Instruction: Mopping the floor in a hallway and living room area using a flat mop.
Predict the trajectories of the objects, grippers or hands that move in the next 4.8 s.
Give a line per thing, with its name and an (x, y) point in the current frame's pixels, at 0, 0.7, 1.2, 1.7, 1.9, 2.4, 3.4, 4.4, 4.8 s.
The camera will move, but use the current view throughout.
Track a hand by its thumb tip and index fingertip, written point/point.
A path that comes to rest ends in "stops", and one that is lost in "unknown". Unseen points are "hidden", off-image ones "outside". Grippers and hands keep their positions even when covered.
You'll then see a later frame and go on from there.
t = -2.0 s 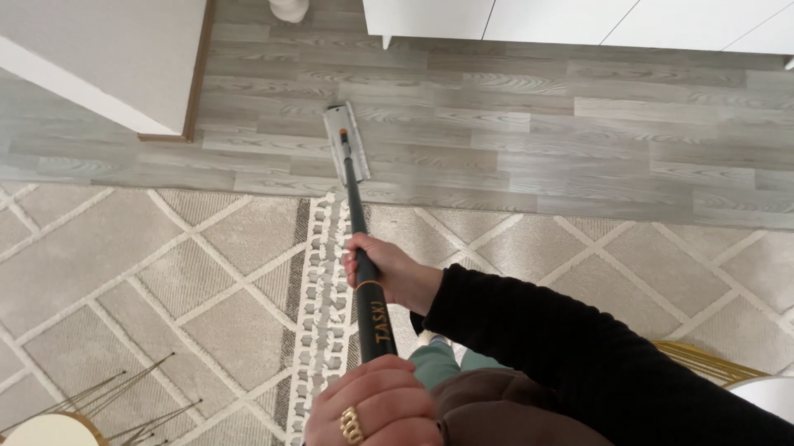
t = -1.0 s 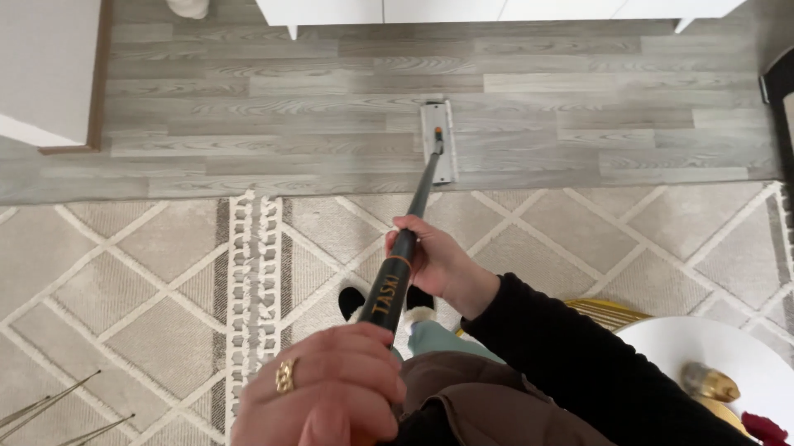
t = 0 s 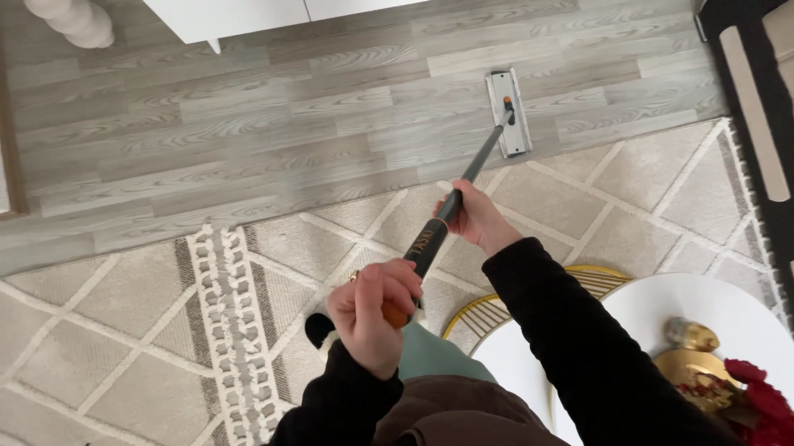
flat mop with dark grey handle: (470, 175) (247, 248) (89, 309) (73, 305) (117, 280) (318, 185) (549, 90) (314, 96) (353, 78)
left hand: (362, 268)/(405, 316) outside outside outside outside (170, 422)/(186, 416) (489, 125)/(494, 177) (186, 242)/(208, 242) (214, 191)/(236, 189)
right hand: (450, 183)/(449, 194) (277, 246)/(277, 260) (105, 323)/(113, 332) (67, 322)/(83, 339) (106, 297)/(118, 316) (305, 197)/(308, 214) (507, 122)/(502, 137) (287, 117)/(287, 133) (324, 81)/(326, 109)

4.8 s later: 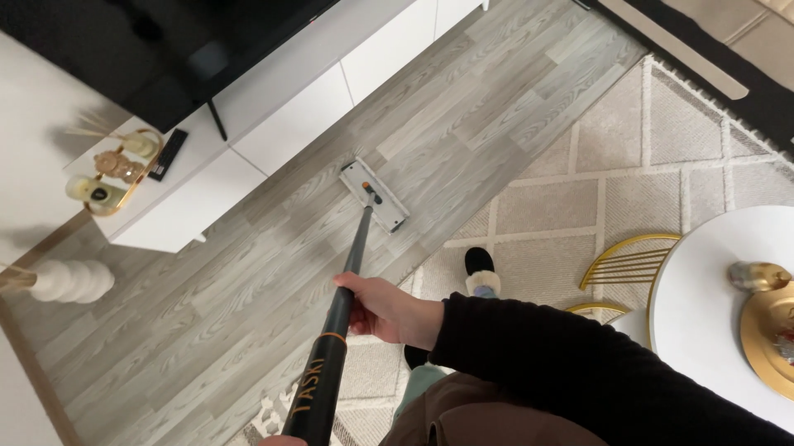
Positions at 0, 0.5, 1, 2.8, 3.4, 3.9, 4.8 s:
flat mop with dark grey handle: (354, 264) (486, 117) (583, 35) (486, 90) outside outside outside
left hand: outside/(311, 426) (434, 237)/(429, 254) (552, 50)/(569, 74) unknown
right hand: (331, 277)/(344, 297) (453, 146)/(459, 162) (542, 85)/(543, 96) (465, 93)/(467, 108) (563, 1)/(564, 18) outside (545, 13)/(553, 22)

